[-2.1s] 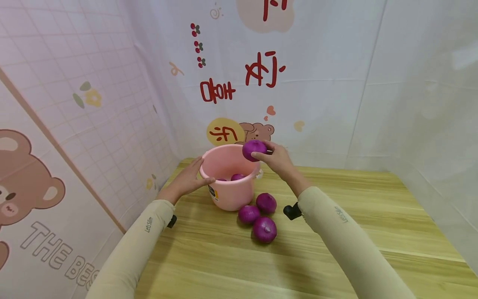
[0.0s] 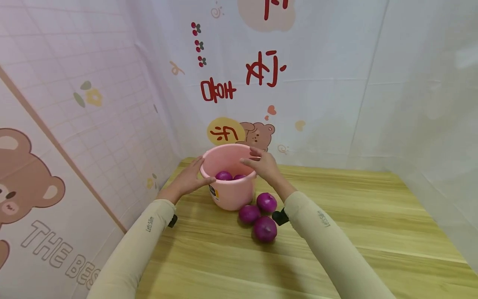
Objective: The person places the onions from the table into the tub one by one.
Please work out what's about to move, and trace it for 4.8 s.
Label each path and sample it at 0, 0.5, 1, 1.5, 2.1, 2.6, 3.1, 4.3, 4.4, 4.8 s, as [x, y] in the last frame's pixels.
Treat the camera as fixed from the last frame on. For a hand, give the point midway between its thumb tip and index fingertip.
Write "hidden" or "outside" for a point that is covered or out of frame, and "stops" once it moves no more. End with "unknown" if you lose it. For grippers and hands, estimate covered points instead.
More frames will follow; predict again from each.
right hand: [245, 153] [263, 153] [275, 166] [277, 181] [274, 192] [270, 196] [268, 199] [272, 196] [272, 195] [273, 191]

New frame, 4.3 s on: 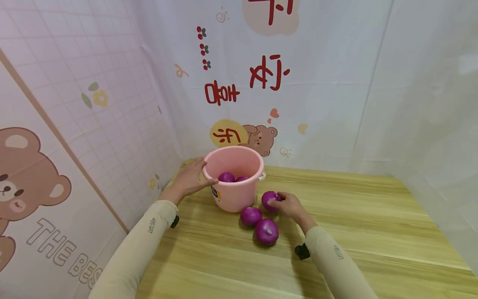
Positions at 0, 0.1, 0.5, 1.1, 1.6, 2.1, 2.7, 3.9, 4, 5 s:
purple onion: [271, 201] [271, 200] [273, 197] [276, 190] [279, 182] [278, 166] [265, 159] [241, 163] [234, 177] [234, 177]
right hand: [274, 198] [274, 198] [276, 194] [279, 187] [281, 179] [281, 163] [267, 156] [245, 156] [246, 156] [258, 158]

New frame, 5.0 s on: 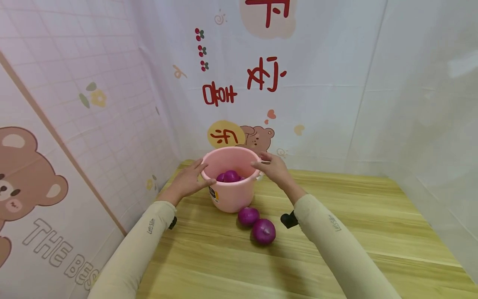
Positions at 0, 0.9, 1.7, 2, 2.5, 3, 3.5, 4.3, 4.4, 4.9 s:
purple onion: [264, 231] [264, 231] [264, 231] [264, 231] [264, 231] [263, 232] [264, 231] [266, 225] [267, 221] [271, 207]
right hand: [255, 158] [273, 172] [273, 195] [271, 207] [268, 222] [267, 227] [267, 229] [269, 222] [270, 220] [274, 206]

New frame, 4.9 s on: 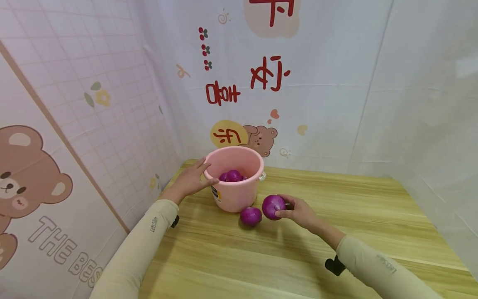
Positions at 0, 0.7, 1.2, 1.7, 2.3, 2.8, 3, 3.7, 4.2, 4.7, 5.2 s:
purple onion: [273, 207] [278, 184] [273, 169] [264, 160] [253, 160] [247, 176] stops
right hand: [277, 206] [281, 183] [276, 168] [266, 157] [259, 154] [264, 156] [267, 157] [274, 169] [271, 183] [265, 198] [257, 209]

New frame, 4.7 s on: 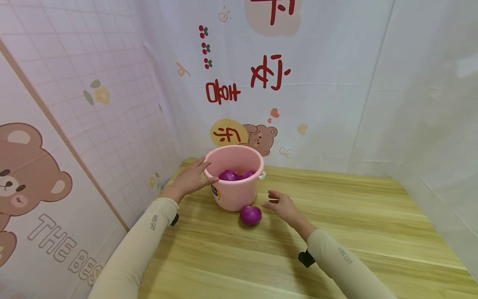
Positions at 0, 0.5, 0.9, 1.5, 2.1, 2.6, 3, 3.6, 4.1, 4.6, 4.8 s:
purple onion: [250, 215] [250, 215] [251, 215] [251, 215] [257, 206] [265, 196] [271, 187] [277, 173] [272, 158] [257, 154] [256, 153]
right hand: [265, 197] [257, 208] [254, 213] [254, 213] [261, 204] [269, 194] [274, 186] [281, 170] [275, 155] [259, 151] [256, 151]

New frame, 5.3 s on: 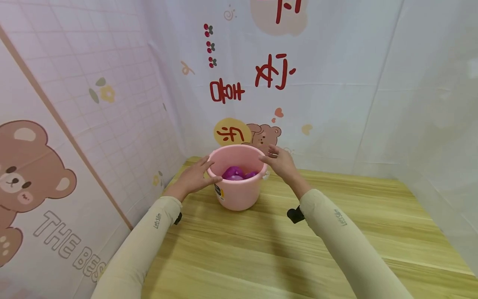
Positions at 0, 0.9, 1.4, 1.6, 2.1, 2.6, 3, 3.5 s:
left hand: [217, 169] [221, 161] [258, 147] [282, 151] [306, 191] [305, 201] [306, 202] unknown
right hand: [264, 150] [296, 158] [323, 169] [329, 176] [336, 197] [333, 205] [329, 205] unknown

